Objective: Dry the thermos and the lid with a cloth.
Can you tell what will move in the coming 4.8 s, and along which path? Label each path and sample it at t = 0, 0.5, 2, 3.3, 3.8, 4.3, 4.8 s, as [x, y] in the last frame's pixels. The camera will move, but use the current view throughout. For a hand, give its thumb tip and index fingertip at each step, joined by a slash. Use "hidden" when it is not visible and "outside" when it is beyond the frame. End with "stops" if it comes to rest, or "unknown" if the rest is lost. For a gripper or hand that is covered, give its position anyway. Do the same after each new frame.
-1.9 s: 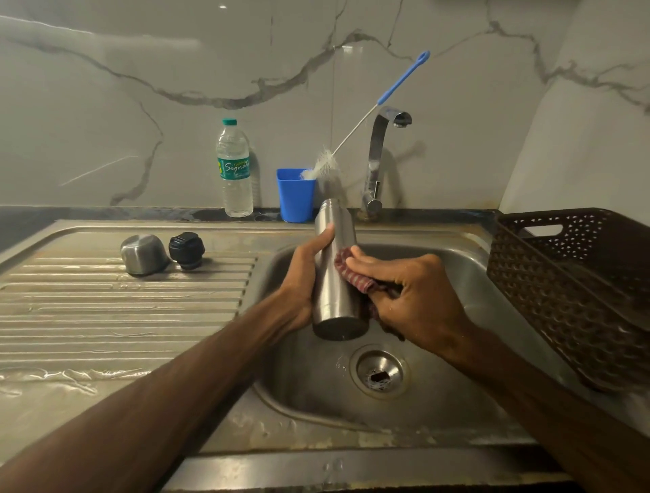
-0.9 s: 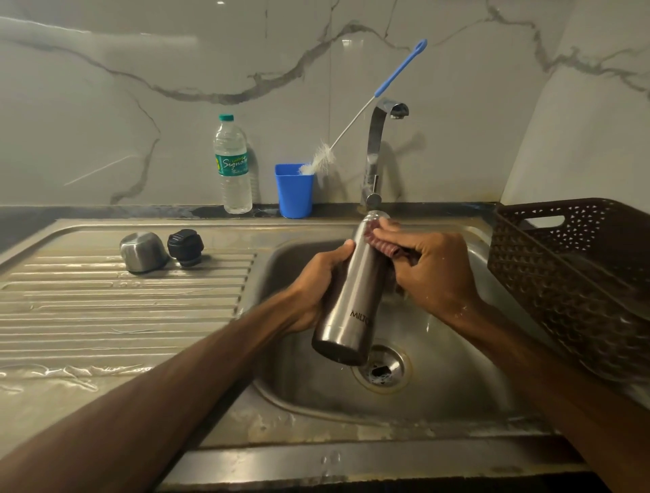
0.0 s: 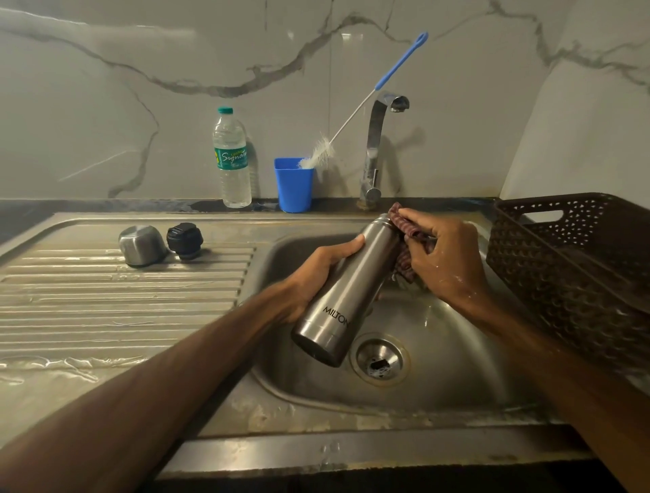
stainless steel thermos: [348, 291] [337, 276] [344, 270] [348, 310] [345, 304] [362, 298] [339, 303]
red checkered cloth: [405, 244] [373, 272] [386, 279] [391, 241] [395, 238] [428, 275] [399, 265]
left hand: [366, 237]/[376, 275] [335, 228]/[353, 257] [344, 226]/[360, 253] [384, 277]/[380, 260] [382, 271]/[381, 261] [389, 279]/[386, 245] [373, 267]/[357, 247]
right hand: [408, 233]/[403, 202] [369, 267]/[352, 238] [378, 254]/[369, 230] [411, 248]/[385, 230] [412, 244]/[385, 229] [430, 242]/[411, 242] [393, 256]/[382, 234]

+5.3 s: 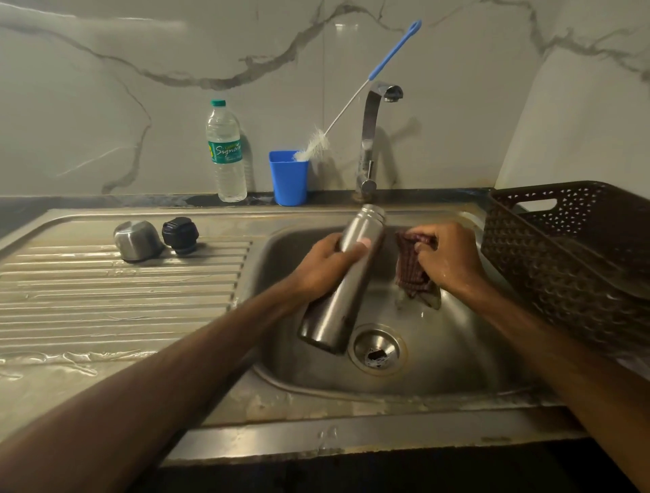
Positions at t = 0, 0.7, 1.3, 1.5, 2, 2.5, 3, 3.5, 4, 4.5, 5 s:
stainless steel thermos: [345, 281] [338, 243] [377, 255] [372, 257] [358, 247] [358, 249] [350, 245] [350, 243] [356, 246] [364, 264] [366, 242]
red checkered cloth: [413, 268] [384, 283] [423, 282] [412, 284] [414, 223] [399, 231] [405, 244] [404, 242] [407, 246] [399, 234] [413, 263]
left hand: [369, 239]/[358, 244] [307, 224]/[314, 236] [363, 262]/[361, 242] [383, 286]/[372, 226] [370, 276]/[347, 231] [369, 278]/[349, 230] [362, 272]/[338, 230] [364, 268]/[337, 229] [362, 275]/[345, 226] [370, 286]/[362, 234] [370, 271]/[357, 214]
right hand: [419, 241]/[410, 229] [361, 240]/[359, 229] [372, 248]/[393, 221] [366, 253]/[378, 225] [398, 229]/[413, 182] [389, 230]/[379, 202] [394, 236]/[384, 208] [395, 231]/[383, 202] [398, 237]/[386, 202] [401, 234]/[378, 223] [417, 231]/[398, 219]

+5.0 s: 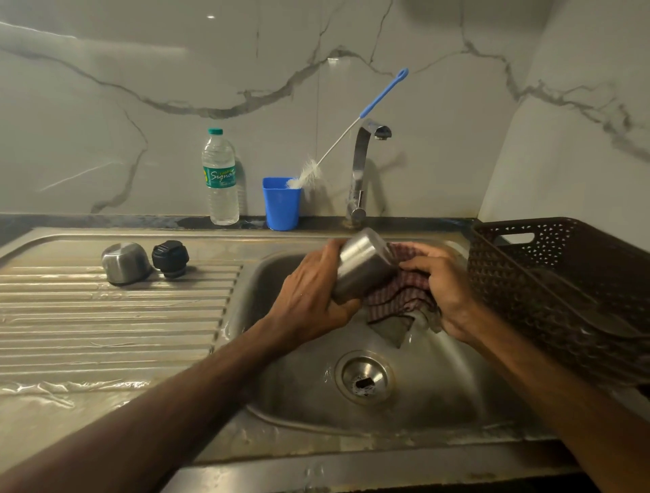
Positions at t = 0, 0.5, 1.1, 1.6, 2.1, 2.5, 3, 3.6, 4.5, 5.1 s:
stainless steel thermos: [355, 270] [335, 293] [328, 289] [340, 278] [328, 264] [324, 263] [329, 235] [247, 183] [254, 218] [205, 205]
red checkered cloth: [401, 292] [367, 263] [373, 251] [420, 288] [401, 258] [401, 258] [399, 264] [322, 262] [330, 314] [311, 316]
left hand: [360, 299]/[348, 243] [369, 289]/[334, 262] [360, 300]/[353, 240] [354, 306]/[361, 244] [349, 291]/[339, 228] [346, 288]/[336, 226] [345, 263]/[315, 212] [283, 209]/[251, 160] [275, 207]/[275, 216] [245, 220]/[206, 199]
right hand: [405, 261]/[387, 249] [378, 271]/[365, 233] [390, 252]/[365, 231] [414, 253]/[393, 241] [395, 243]/[390, 213] [399, 242]/[393, 214] [411, 244]/[397, 220] [335, 238]/[316, 217] [265, 278]/[274, 262] [287, 242]/[280, 270]

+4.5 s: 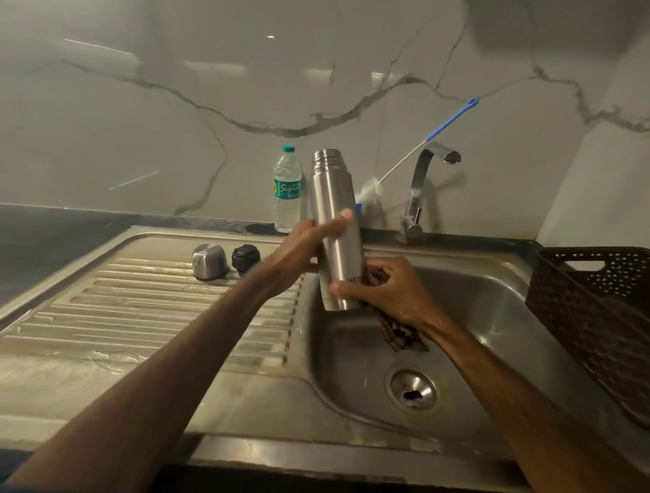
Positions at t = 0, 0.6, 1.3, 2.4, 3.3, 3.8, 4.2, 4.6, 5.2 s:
stainless steel thermos: [338, 232] [291, 217] [284, 219] stops
red checkered cloth: [396, 323] [373, 324] [374, 327] [392, 327] [426, 300] [432, 292] [431, 293] [402, 284] [425, 286]
black thermos stopper: [245, 258] [245, 258] hidden [248, 276] [381, 275] [400, 284] [404, 276] [373, 263] [402, 286]
left hand: [353, 222]/[346, 229] [318, 231]/[283, 210] [312, 240]/[275, 218] [258, 296]/[247, 266] [400, 292]/[392, 266] [419, 295]/[410, 272] [402, 286]/[389, 273] [376, 264]/[370, 262] [400, 282]/[398, 273]
right hand: [339, 285]/[344, 271] [355, 253]/[345, 278] [356, 267]/[346, 281] [388, 306]/[386, 303] [423, 291]/[424, 289] [417, 277]/[425, 274] [424, 275]/[436, 270] [406, 296]/[390, 257] [423, 275]/[406, 255]

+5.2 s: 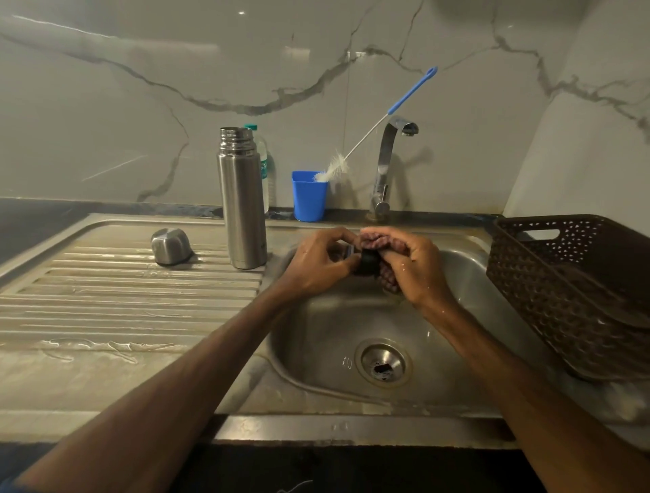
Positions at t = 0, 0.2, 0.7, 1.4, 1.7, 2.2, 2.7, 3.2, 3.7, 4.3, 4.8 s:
red checkered cloth: [384, 259] [386, 268] [380, 265] [372, 276] [381, 266] [372, 268] [388, 275] [386, 277] [377, 268] [348, 229] [287, 227]
black thermos stopper: [364, 261] [367, 247] [348, 242] [343, 252] [357, 258] [348, 254] [375, 258] [379, 257] [352, 252] [317, 201] [208, 212]
left hand: [361, 257]/[360, 248] [358, 250]/[359, 240] [353, 254]/[339, 238] [360, 260]/[344, 247] [367, 266]/[358, 255] [362, 259]/[345, 248] [369, 254]/[368, 243] [378, 259]/[369, 247] [370, 259]/[354, 241] [328, 228]/[302, 196] [234, 226]/[215, 211]
right hand: [383, 248]/[365, 229] [391, 244]/[381, 238] [386, 250]/[393, 251] [366, 252]/[370, 243] [381, 252]/[375, 233] [372, 245]/[365, 230] [396, 249]/[381, 248] [397, 241]/[385, 244] [379, 243]/[369, 243] [346, 198]/[338, 201] [308, 203]/[304, 214]

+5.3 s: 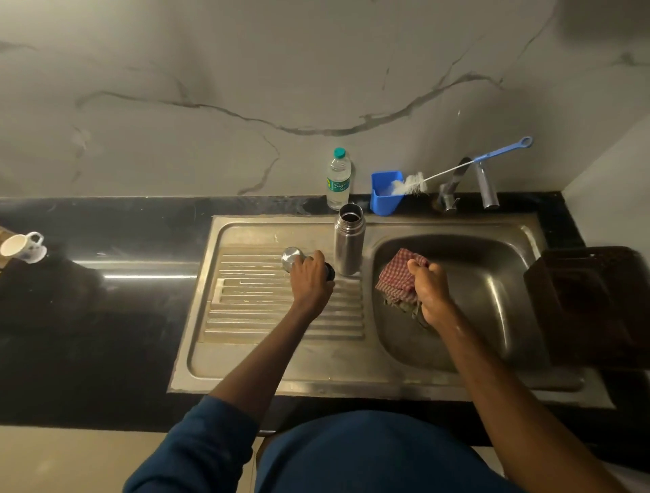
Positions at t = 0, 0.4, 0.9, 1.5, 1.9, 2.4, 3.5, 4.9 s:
red checkered cloth: [400, 278] [397, 281] [401, 279] [433, 291] [490, 301] [485, 270] [473, 266] [451, 248]
steel cup lid: [291, 258] [291, 258] [324, 272] [386, 297] [455, 280] [450, 251] [433, 245] [452, 257]
left hand: [334, 282]/[321, 263] [330, 270]/[318, 259] [301, 276]/[296, 251] [397, 314]/[385, 300] [472, 295]/[462, 288] [455, 261]/[450, 252] [440, 248]/[437, 256] [438, 258]/[444, 272]
right hand: [411, 262]/[407, 266] [407, 264]/[403, 269] [412, 262]/[408, 267] [444, 278]/[439, 275] [497, 306]/[484, 270] [485, 269]/[484, 238] [474, 270]/[471, 239] [460, 250]/[447, 229]

